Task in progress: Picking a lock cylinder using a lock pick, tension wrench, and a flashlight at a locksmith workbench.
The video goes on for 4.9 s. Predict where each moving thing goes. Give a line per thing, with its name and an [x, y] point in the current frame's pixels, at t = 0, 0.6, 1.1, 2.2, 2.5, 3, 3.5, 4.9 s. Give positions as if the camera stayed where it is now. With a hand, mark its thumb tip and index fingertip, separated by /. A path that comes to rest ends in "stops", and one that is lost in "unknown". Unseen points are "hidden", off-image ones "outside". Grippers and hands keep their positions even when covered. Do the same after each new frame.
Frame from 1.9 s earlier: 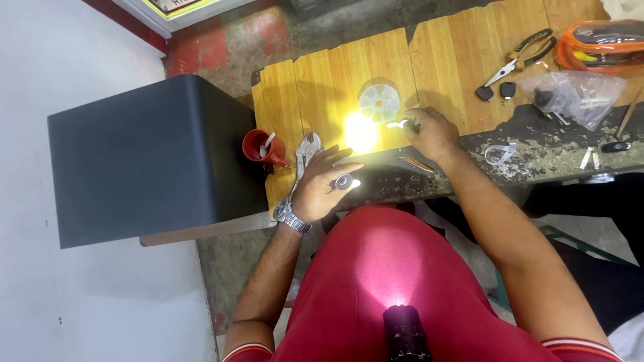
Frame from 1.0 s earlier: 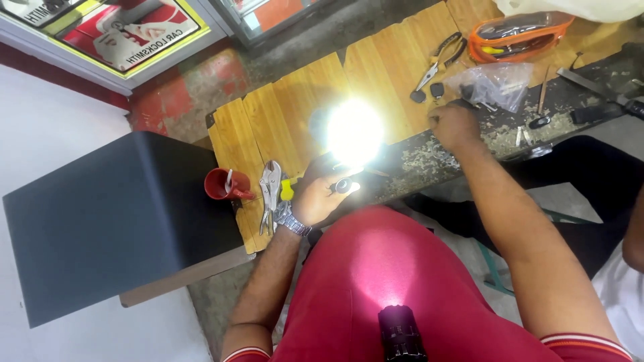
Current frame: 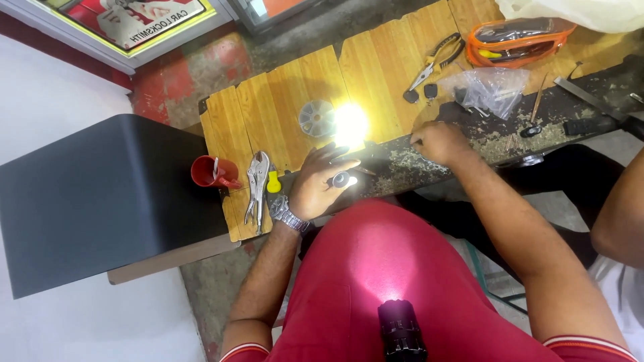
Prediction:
round metal lock cylinder: [340, 180] [338, 177] [337, 171] [333, 172] [331, 168] [314, 173] [283, 175] [287, 175]
thin metal tension wrench: [416, 142] [403, 127] [405, 130] [396, 127] [369, 141] hidden hidden hidden
left hand: [351, 179]/[361, 162] [350, 175]/[358, 159] [347, 169]/[357, 154] [346, 167]/[356, 154] [346, 162]/[352, 149] [324, 166]/[328, 156] [296, 165]/[299, 156] [303, 163]/[306, 154]
right hand: [414, 144]/[412, 144] [400, 130]/[400, 126] [403, 132]/[403, 128] [395, 125]/[402, 126] [375, 140]/[370, 136] [316, 173]/[305, 169] [288, 178]/[265, 177] [277, 185]/[277, 182]

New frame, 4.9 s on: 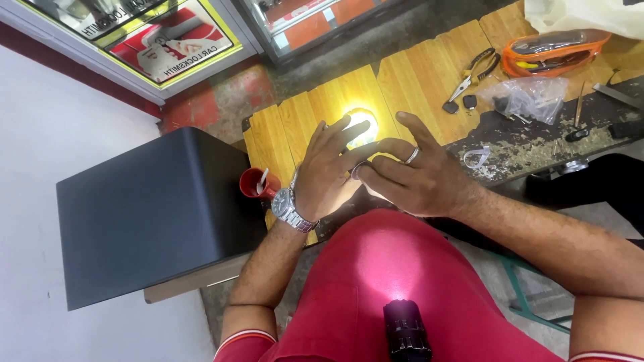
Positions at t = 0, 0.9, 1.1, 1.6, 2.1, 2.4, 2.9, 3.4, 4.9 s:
round metal lock cylinder: [357, 172] [350, 163] [329, 162] [337, 180] [330, 178] [328, 177] [329, 181] [347, 187] [369, 197]
thin metal tension wrench: hidden [398, 154] [422, 133] [374, 154] [368, 153] [366, 152] hidden hidden hidden
left hand: [369, 161]/[380, 149] [366, 162]/[372, 143] [346, 163]/[350, 144] [346, 175]/[354, 159] [335, 169]/[351, 157] [337, 171]/[348, 156] [340, 176]/[351, 160] [359, 184]/[375, 168] [376, 189]/[400, 181]
right hand: [363, 174]/[362, 171] [399, 156]/[399, 153] [420, 137]/[418, 136] [372, 158]/[374, 152] [364, 152]/[375, 153] [365, 151]/[372, 156] [367, 156]/[373, 156] [355, 151]/[351, 151] [367, 178]/[362, 178]

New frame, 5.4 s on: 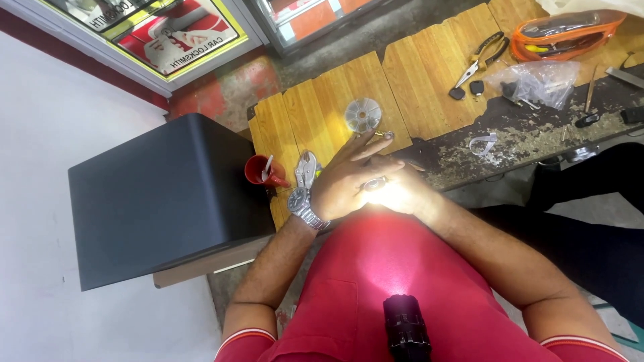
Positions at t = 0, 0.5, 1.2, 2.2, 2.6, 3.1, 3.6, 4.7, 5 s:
left hand: [382, 177]/[403, 165] [382, 178]/[404, 166] [385, 183]/[402, 170] [377, 185]/[400, 169] [382, 182]/[400, 162] [377, 177]/[395, 152] [373, 177]/[395, 157] [377, 178]/[402, 160] [375, 176]/[400, 160]
right hand: [369, 165]/[364, 165] [369, 167]/[363, 168] [365, 167]/[360, 169] [372, 171]/[365, 172] [378, 170]/[370, 172] [380, 168]/[372, 170] [411, 157]/[400, 152] [436, 205]/[411, 210] [408, 173]/[412, 160]

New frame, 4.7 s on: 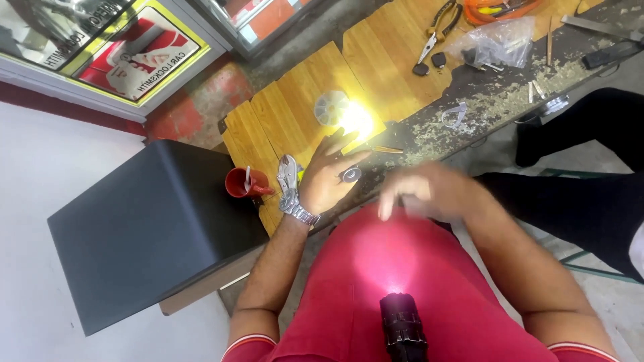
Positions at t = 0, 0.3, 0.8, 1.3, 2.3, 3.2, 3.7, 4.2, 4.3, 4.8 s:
lock pick with brown handle: [385, 150] [385, 150] [380, 155] [398, 157] [384, 206] [391, 211] [391, 208] [382, 212] stops
left hand: [353, 170]/[372, 150] [351, 169]/[370, 150] [347, 168]/[368, 148] [346, 170]/[365, 149] [357, 173]/[372, 155] [362, 174]/[376, 155] [366, 174]/[378, 160] stops
right hand: [404, 193]/[384, 200] [385, 158]/[388, 144] [386, 162]/[393, 157] [412, 158]/[403, 154] [375, 203]/[369, 197] [375, 207]/[369, 200] [377, 197]/[365, 189] [377, 198]/[360, 193] stops

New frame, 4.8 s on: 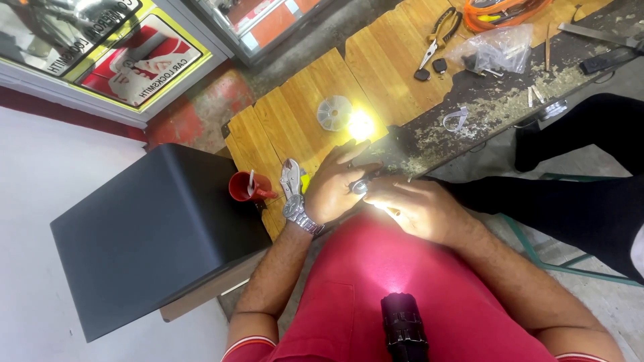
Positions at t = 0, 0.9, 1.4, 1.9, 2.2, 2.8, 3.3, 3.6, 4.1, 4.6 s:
left hand: [368, 181]/[381, 168] [368, 180]/[383, 172] [369, 184]/[381, 176] [369, 187]/[373, 183] [368, 187]/[371, 185] [367, 185]/[368, 183] [368, 183]/[371, 180] stops

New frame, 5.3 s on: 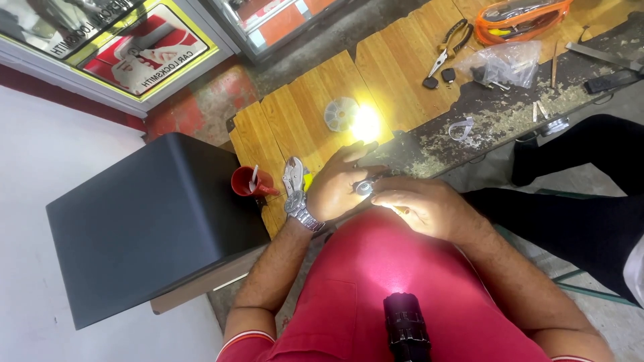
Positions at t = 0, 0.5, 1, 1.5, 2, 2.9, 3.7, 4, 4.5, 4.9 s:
lock pick with brown handle: [399, 209] [397, 209] [398, 210] [397, 211] [398, 209] [398, 209] [399, 216] [399, 220] stops
left hand: [375, 183]/[383, 175] [372, 183]/[373, 182] [374, 183]/[372, 183] [375, 185]/[369, 188] [371, 188]/[366, 189] [375, 185]/[374, 186] [373, 186]/[374, 183] [376, 186]/[381, 179] [372, 186]/[384, 168] [375, 186]/[386, 170]
right hand: [387, 199]/[370, 200] [387, 198]/[369, 199] [386, 198]/[366, 200] [389, 198]/[365, 200] [387, 196]/[364, 198] [386, 198]/[365, 199] [386, 202]/[367, 203] [391, 205]/[369, 208] [387, 207]/[365, 213] [389, 207]/[369, 209]

